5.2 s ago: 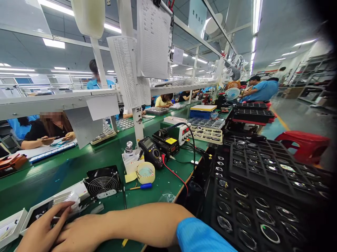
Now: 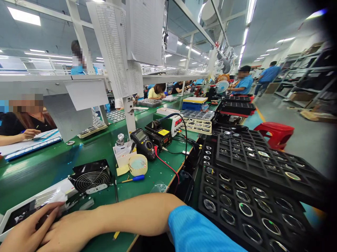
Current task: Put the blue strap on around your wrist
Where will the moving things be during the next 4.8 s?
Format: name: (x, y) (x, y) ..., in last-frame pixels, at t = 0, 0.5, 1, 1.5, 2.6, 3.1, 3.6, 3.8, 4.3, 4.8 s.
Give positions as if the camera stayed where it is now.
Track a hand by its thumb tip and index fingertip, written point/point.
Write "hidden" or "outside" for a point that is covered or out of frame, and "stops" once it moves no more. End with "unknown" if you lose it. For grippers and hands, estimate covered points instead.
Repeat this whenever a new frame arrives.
right hand: (44, 246)/outside (44, 247)/outside (45, 247)/outside (51, 251)/outside outside outside outside outside (45, 251)/outside (43, 250)/(32, 248)

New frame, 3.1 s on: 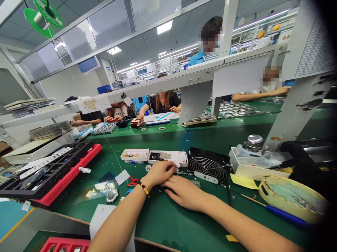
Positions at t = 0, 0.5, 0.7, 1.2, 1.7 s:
right hand: (166, 190)/(159, 187) (167, 191)/(159, 188) (166, 190)/(158, 187) (168, 189)/(159, 181) (166, 187)/(160, 180)

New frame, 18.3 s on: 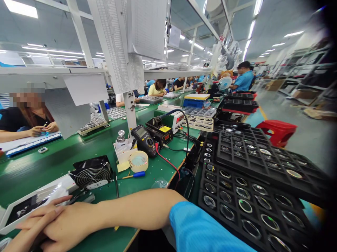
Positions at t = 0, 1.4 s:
right hand: (36, 242)/(37, 232) (36, 241)/(18, 227)

